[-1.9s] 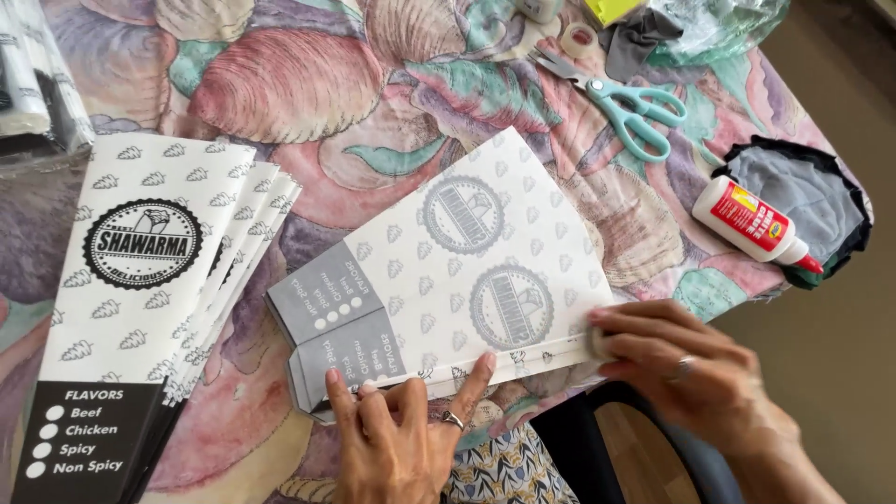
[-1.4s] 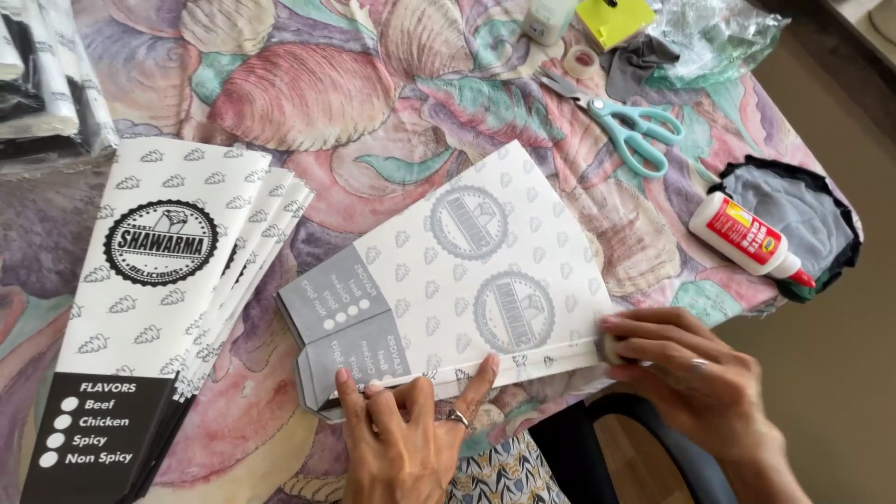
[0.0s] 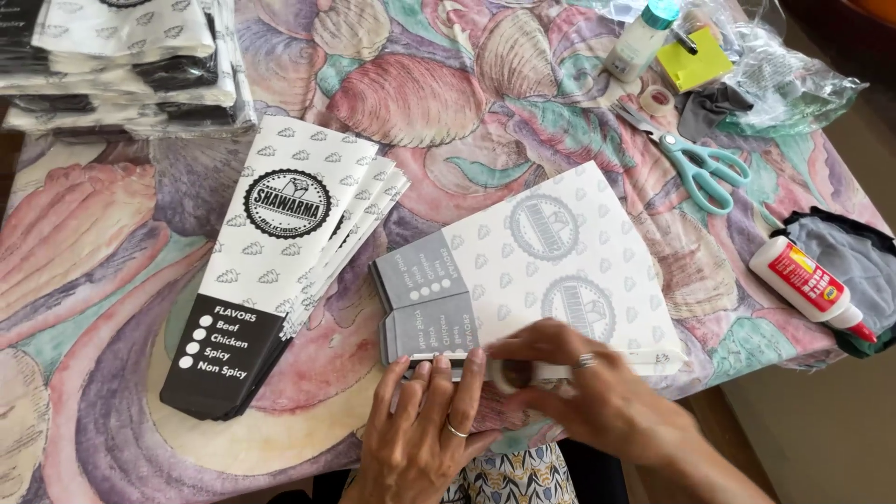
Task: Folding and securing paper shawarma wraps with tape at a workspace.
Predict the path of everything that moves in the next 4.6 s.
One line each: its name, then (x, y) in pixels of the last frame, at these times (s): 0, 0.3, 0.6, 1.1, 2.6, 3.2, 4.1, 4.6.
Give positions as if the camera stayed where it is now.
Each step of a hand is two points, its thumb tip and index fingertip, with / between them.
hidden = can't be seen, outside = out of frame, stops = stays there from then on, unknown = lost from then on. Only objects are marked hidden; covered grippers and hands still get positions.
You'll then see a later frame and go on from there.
small white tape roll: (511, 372) (465, 371) (475, 363) (376, 343) (356, 370) stops
printed paper shawarma wrapper: (521, 284) (525, 286) (528, 282) (541, 282) (546, 296) (551, 289) (536, 295) (532, 307)
left hand: (515, 429)/(477, 356) (530, 438)/(486, 360) (509, 385)/(488, 349) (399, 363)/(377, 335) (418, 380)/(411, 397) (517, 413)/(489, 384) (525, 405)/(484, 342) (526, 401)/(485, 339)
right hand: (516, 403)/(507, 340) (474, 385)/(481, 314) (546, 391)/(534, 359) (556, 377)/(546, 360) (565, 375)/(546, 369) (546, 371)/(550, 367) (500, 199)/(497, 198) (530, 312)/(523, 313)

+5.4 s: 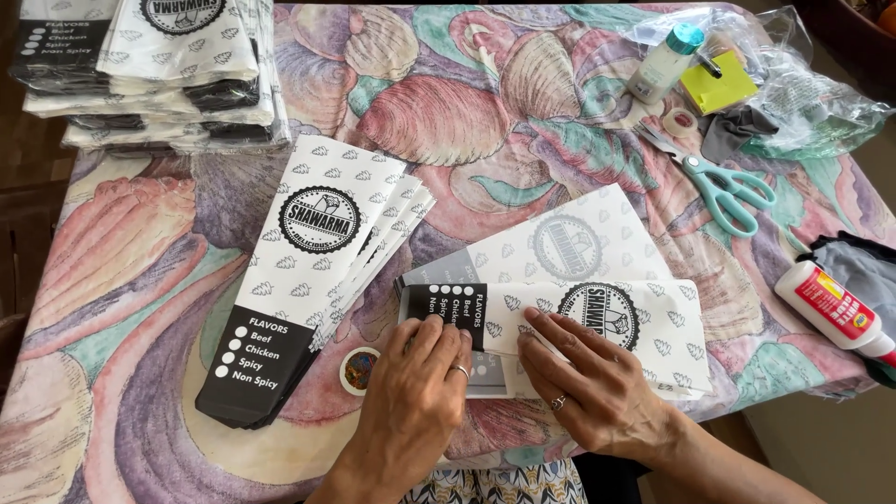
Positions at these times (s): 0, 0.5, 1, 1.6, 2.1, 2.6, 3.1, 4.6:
printed paper shawarma wrapper: (549, 325) (537, 320) (541, 320) (540, 321) (538, 321) (539, 321) (538, 318) (514, 321)
left hand: (459, 353)/(464, 339) (440, 354)/(452, 338) (425, 351)/(456, 335) (436, 343)/(454, 336) (433, 350)/(458, 341) (443, 352)/(478, 336) (464, 353)/(470, 345) (520, 401)/(549, 340)
right hand: (527, 373)/(527, 364) (571, 377)/(567, 368) (643, 383)/(639, 370) (644, 408)/(634, 381) (646, 398)/(639, 378) (634, 403)/(638, 383) (642, 398)/(635, 375) (453, 309)/(432, 291)

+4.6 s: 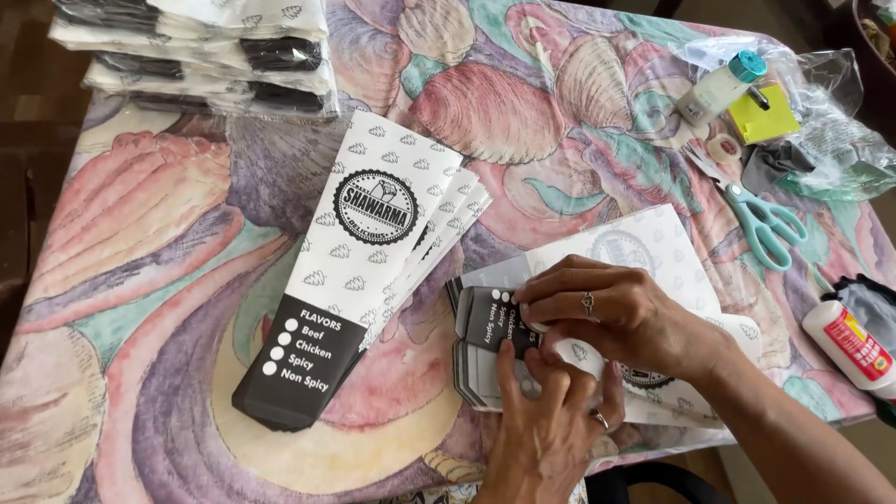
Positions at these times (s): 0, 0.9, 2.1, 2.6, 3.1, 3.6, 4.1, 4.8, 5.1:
small white tape roll: hidden hidden (755, 303) (777, 303) (777, 303) (777, 303) (715, 303) (751, 323) (794, 330)
printed paper shawarma wrapper: (588, 346) (590, 339) (578, 341) (604, 349) (608, 349) (605, 348) (592, 352) stops
left hand: (568, 422)/(611, 366) (595, 463)/(610, 367) (575, 481)/(614, 373) (589, 416)/(609, 373) (551, 383)/(601, 366) (660, 493)/(651, 395) (659, 483)/(647, 397) (640, 428)/(648, 392) (617, 398)/(627, 394)
right hand: (546, 332)/(521, 311) (676, 333)/(664, 316) (728, 294)/(735, 293) (715, 460)/(726, 429) (730, 451)/(736, 429) (763, 387)/(755, 372) (692, 331)/(694, 294) (731, 333)/(721, 305) (764, 349)/(790, 325)

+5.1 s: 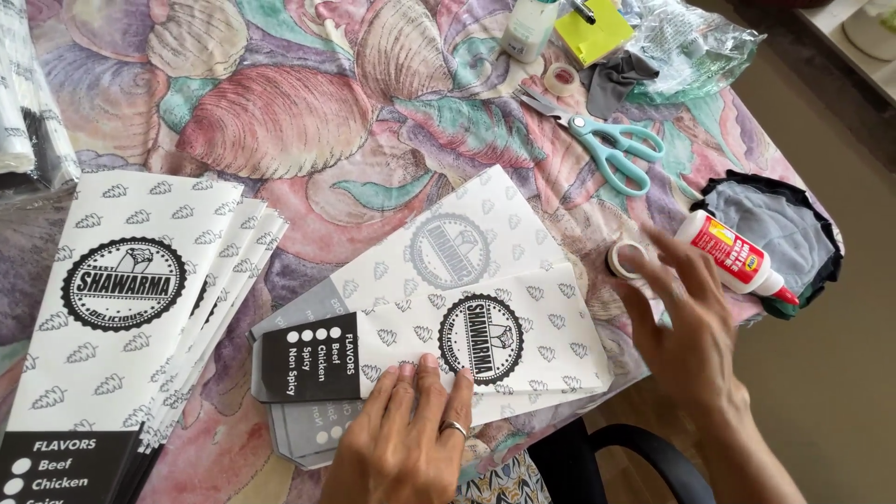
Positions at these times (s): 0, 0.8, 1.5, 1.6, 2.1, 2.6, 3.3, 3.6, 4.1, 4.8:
small white tape roll: (626, 259) (626, 259) (515, 249) (520, 256) (543, 290) (539, 293) (532, 297) (530, 299) (566, 279) (604, 258)
printed paper shawarma wrapper: (427, 347) (428, 341) (429, 344) (417, 349) (426, 356) (417, 358) (415, 371) (434, 357) (429, 358) (402, 343)
left hand: (455, 388)/(465, 380) (468, 377)/(455, 378) (474, 397)/(460, 380) (490, 416)/(457, 382) (461, 392)/(450, 391) (462, 407)/(445, 392) (464, 412)/(451, 398) (454, 403)/(450, 401) (530, 495)/(464, 399) (410, 368)/(478, 317)
right hand: (615, 282)/(625, 253) (571, 413)/(560, 386) (505, 290)/(511, 254) (400, 362)/(386, 329) (570, 323)/(548, 290) (454, 338)/(433, 322) (283, 393)/(270, 378) (568, 316)/(540, 294) (424, 351)/(399, 337) (614, 271)/(614, 248)

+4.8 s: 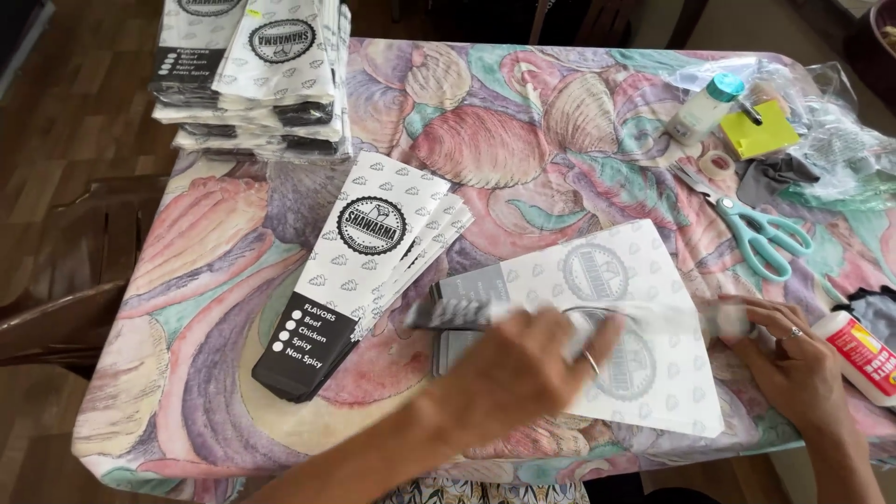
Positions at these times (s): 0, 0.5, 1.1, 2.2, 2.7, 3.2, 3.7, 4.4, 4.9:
printed paper shawarma wrapper: (546, 322) (363, 267) (369, 265) (361, 265) stops
printed paper shawarma wrapper: (581, 301) (581, 301) (582, 321) (576, 320) (576, 315) (577, 314) (578, 314) (577, 309) (580, 304)
left hand: (545, 346)/(624, 314) (404, 307)/(343, 240) (399, 329)/(350, 241) (518, 403)/(523, 376) (510, 399)/(516, 376) (492, 405)/(497, 370) (478, 374)/(471, 370) (471, 361)/(446, 350) (500, 406)/(515, 375)
right hand: (732, 339)/(737, 318) (718, 342)/(730, 327) (608, 412)/(606, 395) (621, 409)/(608, 395) (588, 393)/(587, 391) (552, 386)/(553, 388) (555, 383)/(550, 383) (543, 366)/(552, 370) (594, 376)/(597, 374)

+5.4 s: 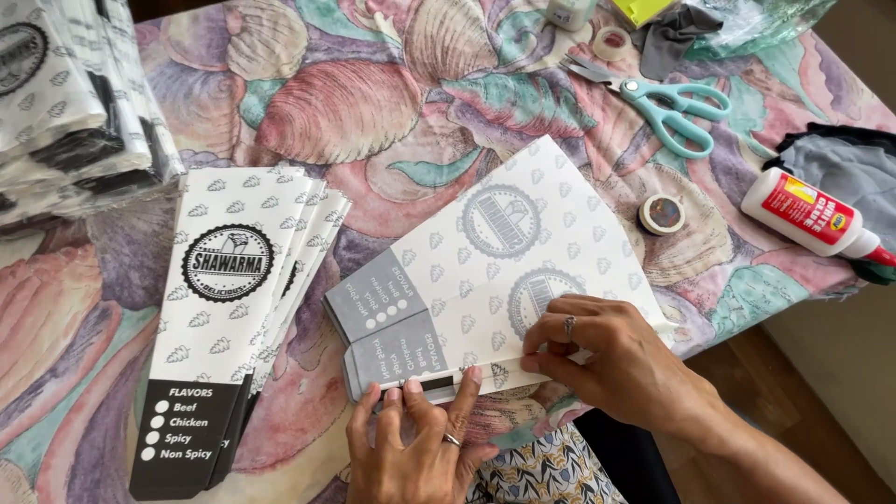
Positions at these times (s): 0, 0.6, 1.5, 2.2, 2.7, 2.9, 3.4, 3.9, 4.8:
small white tape roll: (661, 214) (661, 214) (661, 214) (661, 214) (637, 310) (625, 362) (667, 356) (539, 380) (468, 406)
printed paper shawarma wrapper: (484, 280) (479, 288) (475, 294) (479, 300) (476, 299) (475, 298) (483, 296) (483, 298) (472, 307)
left hand: (496, 446)/(474, 371) (526, 460)/(504, 368) (526, 463)/(524, 371) (393, 411)/(524, 374) (393, 407)/(514, 362) (390, 415)/(521, 369) (397, 406)/(527, 370) (400, 407)/(525, 358) (499, 464)/(413, 396)
right hand: (521, 356)/(530, 358) (572, 360)/(574, 359) (616, 360)/(614, 353) (675, 326)/(657, 305) (554, 416)/(532, 384) (640, 395)/(623, 362) (670, 383)/(666, 357) (548, 415)/(535, 380) (480, 430)/(463, 377)

